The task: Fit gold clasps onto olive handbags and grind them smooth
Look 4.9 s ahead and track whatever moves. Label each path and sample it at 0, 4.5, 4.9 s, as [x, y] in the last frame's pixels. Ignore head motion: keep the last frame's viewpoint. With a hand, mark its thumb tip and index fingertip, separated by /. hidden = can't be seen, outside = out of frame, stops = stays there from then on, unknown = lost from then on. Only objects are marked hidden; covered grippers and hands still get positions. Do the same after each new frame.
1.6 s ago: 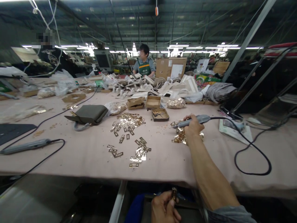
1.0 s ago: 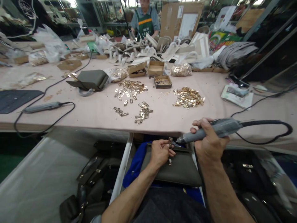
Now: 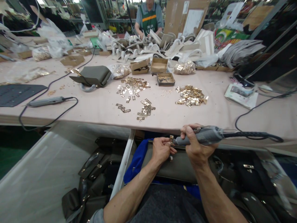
gray corded electric rotary tool: [200, 137] [210, 110] [210, 110]

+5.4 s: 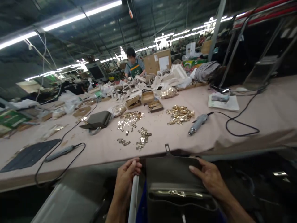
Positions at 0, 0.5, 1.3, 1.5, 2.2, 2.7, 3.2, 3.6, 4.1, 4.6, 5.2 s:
olive handbag: [177, 189] [178, 183] [175, 176] [177, 179] [177, 189] [173, 198] [173, 199] [174, 202] [174, 204] [174, 206] [174, 209]
gold clasp front plate: hidden hidden hidden [174, 126] [172, 139] [168, 165] [169, 170] [170, 172] [171, 174] [172, 176] [170, 181]
left hand: [138, 164]/[139, 163] [163, 150]/[166, 156] [170, 162]/[169, 162] [171, 165]/[169, 163] [172, 165]/[166, 167] [172, 168]/[166, 166] [171, 171]/[167, 168] [170, 168]/[167, 170] [171, 171]/[170, 173] [172, 172]/[170, 179] [172, 175]/[171, 185]
right hand: [190, 167]/[186, 160] [187, 164]/[184, 159] [177, 122]/[176, 122] [179, 126]/[174, 126] [171, 138]/[171, 137] [168, 165]/[168, 160] [166, 166]/[167, 165] [169, 167]/[168, 165] [171, 174]/[174, 184] [170, 179]/[176, 191] [170, 187]/[175, 200]

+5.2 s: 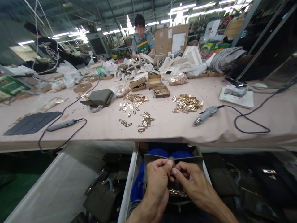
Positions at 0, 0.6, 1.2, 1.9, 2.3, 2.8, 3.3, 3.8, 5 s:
olive handbag: [174, 189] [173, 192] [173, 194] [175, 194] [175, 193] [175, 192] [175, 194] [176, 195] [177, 187]
gold clasp front plate: [173, 165] [176, 170] [177, 173] [177, 172] [176, 171] [176, 169] [176, 171] [175, 171] hidden
left hand: [176, 160]/[173, 168] [175, 161]/[174, 166] [177, 165]/[174, 169] [175, 167]/[174, 170] [174, 164]/[174, 168] [174, 164]/[173, 168] [173, 164]/[173, 167] [174, 165]/[171, 170] [175, 154]/[172, 162]
right hand: [172, 170]/[174, 181] [173, 173]/[181, 184] [174, 173]/[181, 184] [176, 175]/[183, 180] [175, 177]/[184, 178] [174, 177]/[180, 175] [174, 176]/[180, 176] [173, 176]/[176, 178] [180, 161]/[169, 159]

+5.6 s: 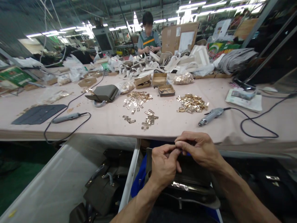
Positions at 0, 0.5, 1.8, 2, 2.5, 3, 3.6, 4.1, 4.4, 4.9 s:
olive handbag: [182, 180] [183, 183] [175, 176] [176, 177] [179, 176] stops
gold clasp backing plate: hidden hidden [147, 118] [148, 118] [162, 117] [175, 134] [173, 139] [174, 142] stops
left hand: [182, 148]/[185, 151] [176, 148]/[177, 156] [168, 146]/[170, 148] [168, 147]/[171, 148] [169, 143]/[172, 146] [173, 142]/[174, 147] [174, 144]/[177, 142] [173, 144]/[178, 145] [172, 145]/[179, 147] [174, 145]/[180, 144]
right hand: [177, 143]/[176, 147] [171, 142]/[174, 148] [149, 119]/[150, 120] [148, 117]/[148, 118] [161, 117]/[160, 117] [177, 138]/[175, 137] [175, 140]/[171, 135] [174, 138]/[173, 137] stops

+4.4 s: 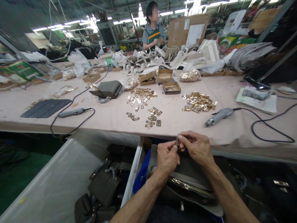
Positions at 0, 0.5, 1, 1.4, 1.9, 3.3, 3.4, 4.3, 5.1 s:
olive handbag: [184, 180] [185, 179] [185, 181] [186, 182] [187, 181] [189, 182] [188, 183] [189, 186] [189, 186]
gold clasp backing plate: [178, 142] [180, 142] [180, 143] [180, 143] hidden [184, 146] [183, 146] [181, 146] [183, 148]
left hand: [178, 145]/[185, 147] [179, 145]/[186, 144] [183, 147]/[187, 145] [181, 148]/[182, 143] [182, 150]/[180, 138] [184, 147]/[187, 146] [183, 146]/[186, 145] [183, 147]/[185, 145] [187, 149]/[186, 155]
right hand: [179, 136]/[178, 135] [180, 137]/[180, 136] [179, 139]/[179, 137] [181, 140]/[179, 140] [184, 141]/[180, 139] [183, 141]/[178, 139] [182, 141]/[177, 138] [180, 144]/[176, 141] [185, 153]/[179, 149]

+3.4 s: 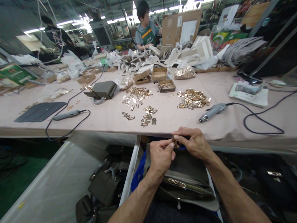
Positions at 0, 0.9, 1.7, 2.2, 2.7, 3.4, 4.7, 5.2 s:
gray corded electric rotary tool: [213, 112] [213, 112] [213, 112] [213, 112] [213, 112] [213, 112] [201, 100] hidden
olive handbag: [180, 177] [181, 180] [180, 180] [176, 163] [176, 165] [178, 173] [174, 159] [175, 144]
gold clasp backing plate: [175, 142] [174, 143] [175, 145] [167, 131] [167, 133] [172, 136] [169, 135] [168, 131]
left hand: [176, 142]/[179, 141] [175, 143]/[178, 141] [178, 145]/[178, 151] [170, 131]/[171, 135] [170, 132]/[172, 135] [174, 137]/[176, 139] [170, 133]/[173, 139] [169, 128]/[172, 136]
right hand: [174, 137]/[170, 135] [173, 141]/[169, 138] [177, 149]/[172, 145] [203, 119]/[206, 121] [209, 109]/[218, 111] [173, 135]/[170, 135] [200, 93]/[201, 91] unknown

